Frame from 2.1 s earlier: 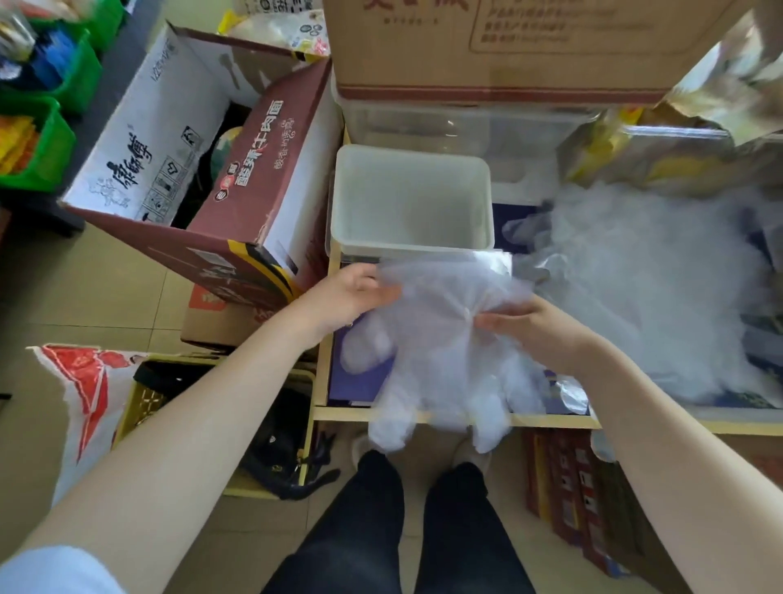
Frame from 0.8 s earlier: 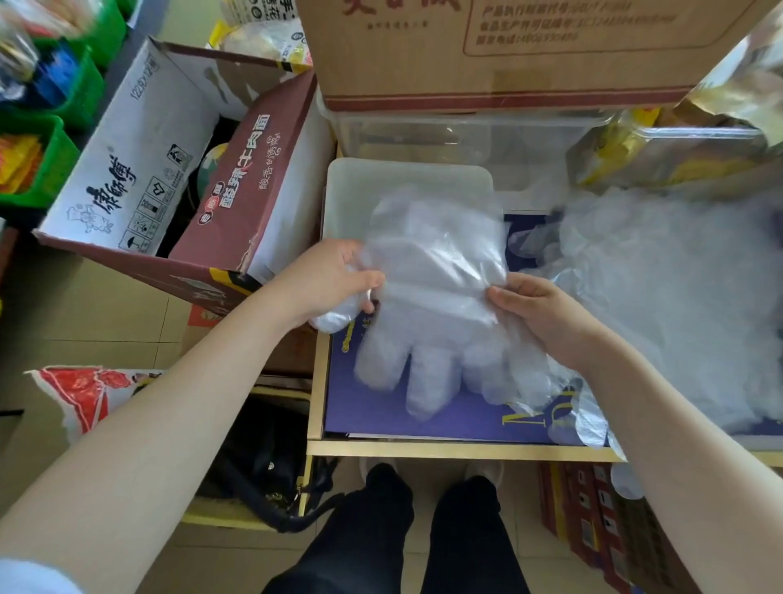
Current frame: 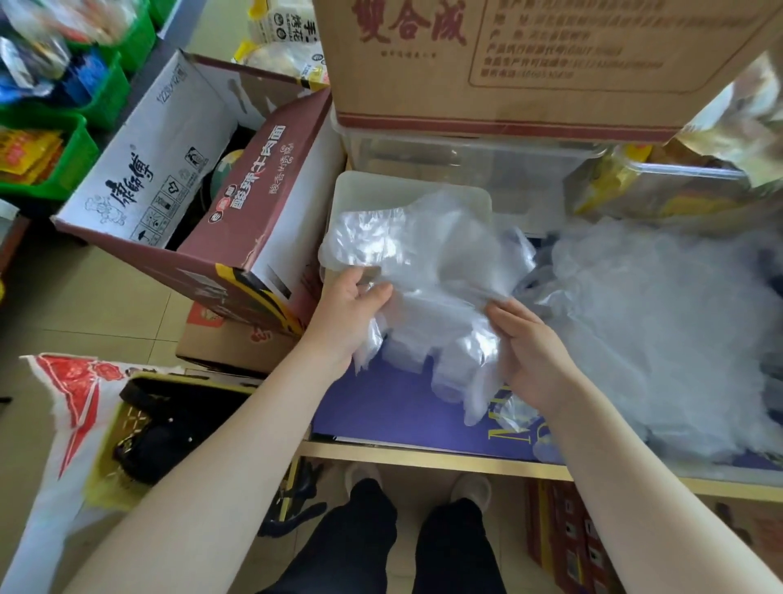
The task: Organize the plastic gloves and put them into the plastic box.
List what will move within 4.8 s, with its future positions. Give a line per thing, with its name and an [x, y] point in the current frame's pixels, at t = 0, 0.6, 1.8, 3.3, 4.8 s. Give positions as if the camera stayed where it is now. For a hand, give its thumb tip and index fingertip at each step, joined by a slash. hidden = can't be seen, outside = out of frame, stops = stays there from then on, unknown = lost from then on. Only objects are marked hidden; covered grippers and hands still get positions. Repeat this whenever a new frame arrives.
stack of clear plastic gloves: [431, 288] [423, 327] [413, 312] [407, 229] [412, 244]
left hand: [389, 283]/[392, 273] [400, 282]/[383, 266] [384, 247]/[395, 268] [384, 261]/[389, 235] [605, 339]/[590, 317]
right hand: [481, 311]/[468, 298] [469, 329]/[474, 346] [432, 308]/[451, 312] [417, 271]/[404, 251] [639, 349]/[653, 327]

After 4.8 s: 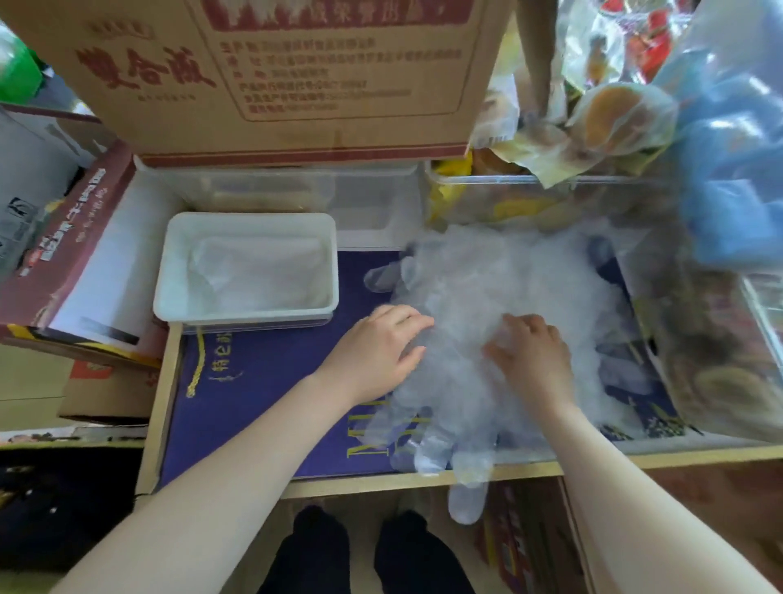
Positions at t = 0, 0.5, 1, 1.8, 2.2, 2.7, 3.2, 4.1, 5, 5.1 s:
bunch of clear plastic gloves: hidden [491, 357] [497, 423] [394, 423] [397, 433] [502, 430] [615, 548] [549, 438] [512, 336] [574, 404]
clear plastic glove: hidden hidden hidden hidden hidden [585, 339] [625, 353] [644, 337] [662, 446] [644, 427]
left hand: [427, 345]/[429, 324] [484, 337]/[455, 276] [488, 326]/[482, 290] [354, 327]/[362, 340] [388, 352]/[395, 358] [540, 360]/[545, 361] [662, 514]/[680, 510] [570, 312]/[578, 347] [511, 245]/[561, 248] [566, 264]/[635, 272]
right hand: [493, 346]/[506, 322] [526, 317]/[521, 319] [536, 334]/[538, 329] [503, 351]/[525, 323] [528, 338]/[524, 340] [606, 308]/[625, 305] [682, 298]/[667, 292] [709, 284]/[673, 282] outside/[671, 355] [719, 343]/[656, 326]

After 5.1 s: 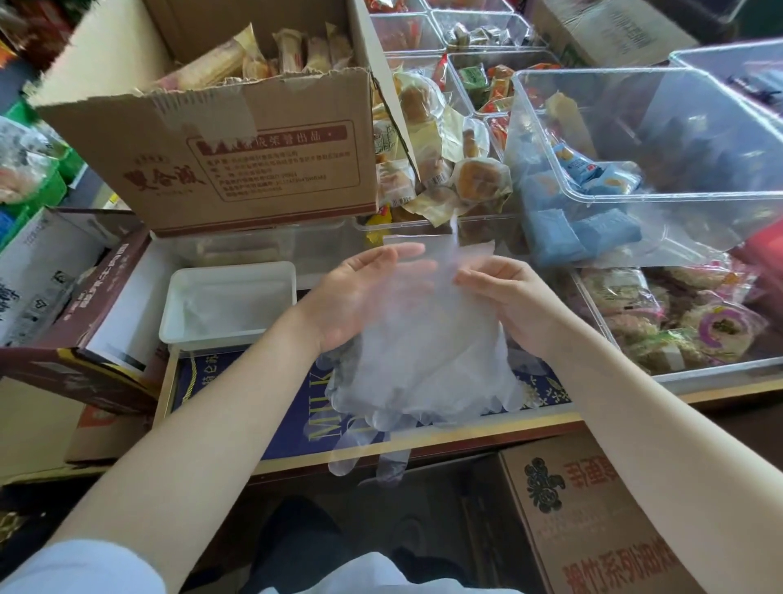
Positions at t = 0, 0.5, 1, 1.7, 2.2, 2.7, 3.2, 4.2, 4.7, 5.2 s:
bunch of clear plastic gloves: [410, 331] [425, 331] [431, 327] [420, 334] [372, 337] [313, 342] [300, 370] [305, 320] [284, 292] [330, 272]
clear plastic glove: hidden hidden hidden hidden hidden hidden hidden [364, 264] [397, 317] [359, 307]
left hand: [395, 253]/[427, 252] [366, 243]/[420, 270] [391, 298]/[397, 298] [379, 278]/[386, 289] [335, 280]/[343, 290] [302, 281]/[308, 287] [322, 321]/[328, 325] [311, 260]/[317, 270] [281, 227]/[286, 232] [341, 221]/[358, 229]
right hand: [455, 277]/[453, 284] [459, 269]/[467, 273] [468, 278]/[485, 243] [451, 290]/[460, 283] [408, 293]/[409, 296] [417, 348]/[426, 327] [434, 350]/[434, 355] [397, 254]/[411, 269] [426, 233]/[420, 233] [363, 242]/[366, 251]

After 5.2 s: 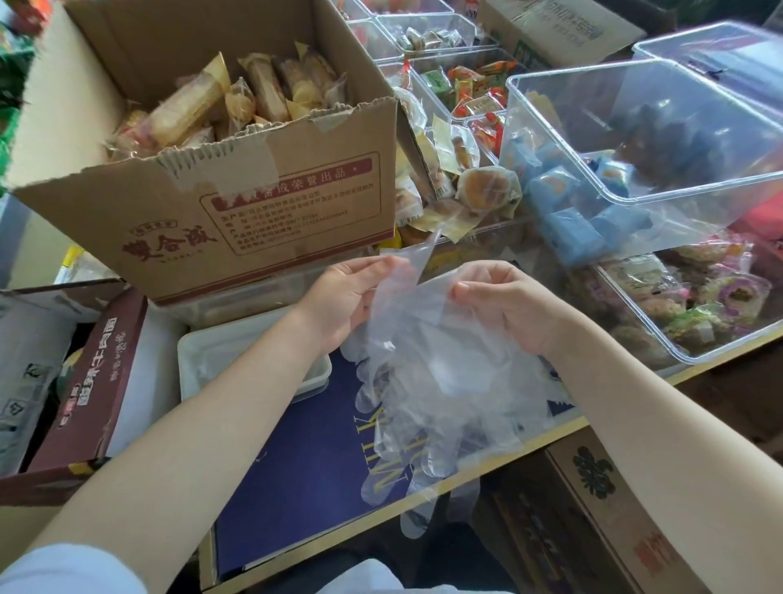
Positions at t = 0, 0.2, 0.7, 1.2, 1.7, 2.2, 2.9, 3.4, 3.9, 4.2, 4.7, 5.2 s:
bunch of clear plastic gloves: [391, 318] [407, 338] [390, 315] [371, 299] [403, 348] [386, 352] [391, 358] [393, 352] [402, 370] [391, 364] [353, 404] [355, 437]
clear plastic glove: [465, 361] [456, 350] [464, 346] [429, 323] hidden hidden hidden hidden hidden hidden hidden hidden
left hand: [398, 264]/[410, 267] [403, 267]/[421, 268] [348, 251]/[362, 249] [370, 270]/[376, 256] [428, 329]/[413, 282] [378, 287]/[398, 297] [334, 338]/[338, 351] [338, 316]/[335, 325] [418, 312]/[417, 320] [373, 295]/[382, 312] [333, 321]/[341, 320] [367, 366]/[377, 368]
right hand: [462, 293]/[451, 298] [437, 287]/[441, 286] [486, 283]/[488, 295] [448, 286]/[437, 298] [434, 281]/[403, 296] [396, 292]/[412, 252] [422, 319]/[428, 323] [431, 317]/[427, 325] [410, 325]/[405, 332] [434, 332]/[410, 329] [443, 392]/[449, 384] [462, 362]/[460, 360]

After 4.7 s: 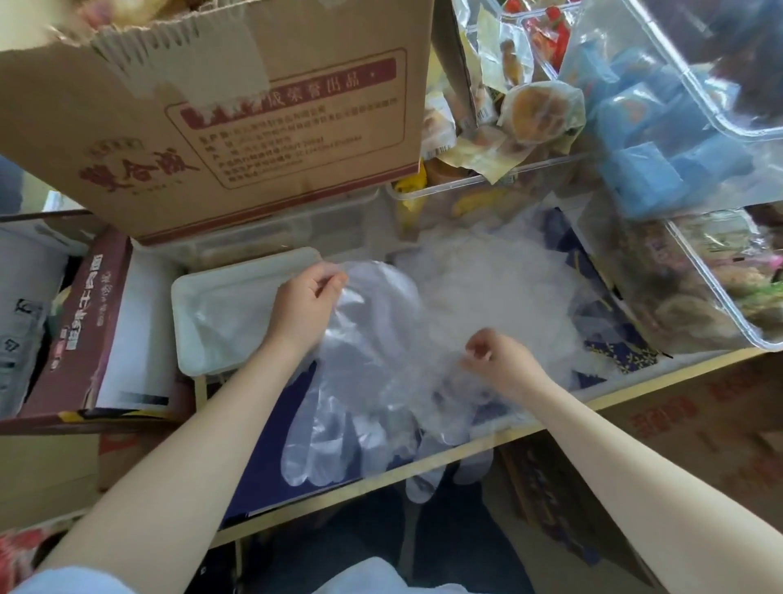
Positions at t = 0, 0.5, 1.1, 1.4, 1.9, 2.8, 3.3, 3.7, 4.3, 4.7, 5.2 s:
bunch of clear plastic gloves: [361, 367] [362, 404] [402, 367] [388, 365] [343, 293] [405, 331] [404, 332] [425, 321] [424, 329] [430, 336] [418, 388]
clear plastic glove: hidden hidden [473, 285] [454, 261] [467, 318] hidden hidden hidden hidden hidden hidden
left hand: [341, 273]/[350, 272] [378, 326]/[389, 330] [436, 300]/[438, 303] [401, 292]/[406, 295] [306, 221]/[319, 224] [405, 262]/[418, 267] [384, 271]/[405, 286] [387, 310]/[381, 312] [366, 321]/[369, 330] [366, 264]/[377, 281] [378, 308]/[391, 310]
right hand: [461, 356]/[469, 347] [484, 323]/[482, 320] [465, 273]/[487, 233] [490, 249]/[485, 250] [516, 242]/[514, 261] [402, 303]/[384, 291] [457, 273]/[468, 237] [467, 273]/[471, 278] [462, 296]/[463, 302] [458, 319]/[456, 286] [502, 311]/[503, 282]

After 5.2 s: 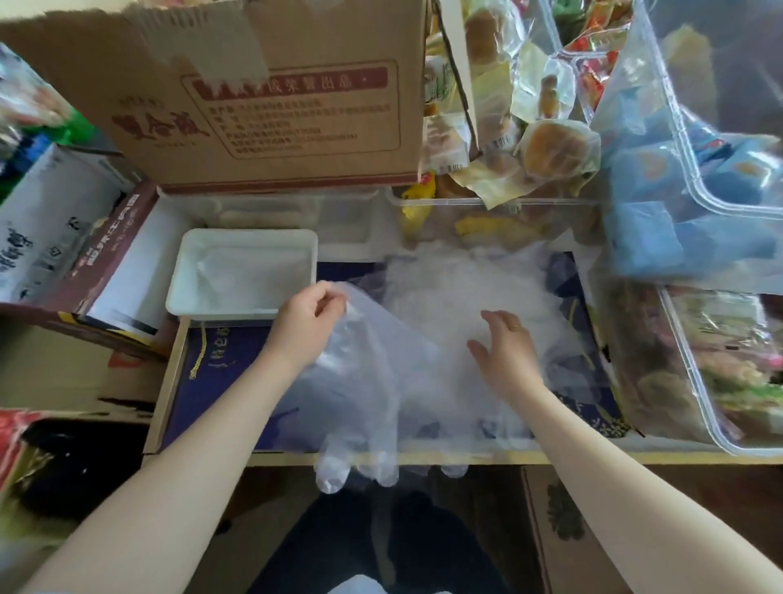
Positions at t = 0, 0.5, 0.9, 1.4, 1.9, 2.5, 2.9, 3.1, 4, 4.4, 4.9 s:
bunch of clear plastic gloves: [355, 380] [370, 397] [417, 365] [445, 327] [407, 280] [420, 338] [416, 352] [418, 349] [439, 353] [455, 388] [429, 313]
clear plastic glove: hidden hidden [488, 311] [538, 295] [489, 331] hidden hidden hidden hidden hidden hidden
left hand: [340, 296]/[350, 300] [362, 322]/[373, 329] [430, 283]/[434, 299] [425, 244]/[434, 253] [379, 207]/[395, 225] [410, 269]/[426, 256] [407, 253]/[424, 268] [415, 246]/[428, 254] [433, 283]/[422, 286] [419, 309]/[407, 308] [377, 251]/[388, 265]
right hand: [472, 336]/[484, 309] [484, 323]/[484, 327] [514, 231]/[513, 257] [547, 205]/[542, 248] [496, 251]/[485, 271] [465, 242]/[430, 262] [456, 272]/[448, 246] [451, 276]/[449, 252] [453, 280]/[499, 294] [453, 288]/[471, 304] [504, 270]/[467, 275]

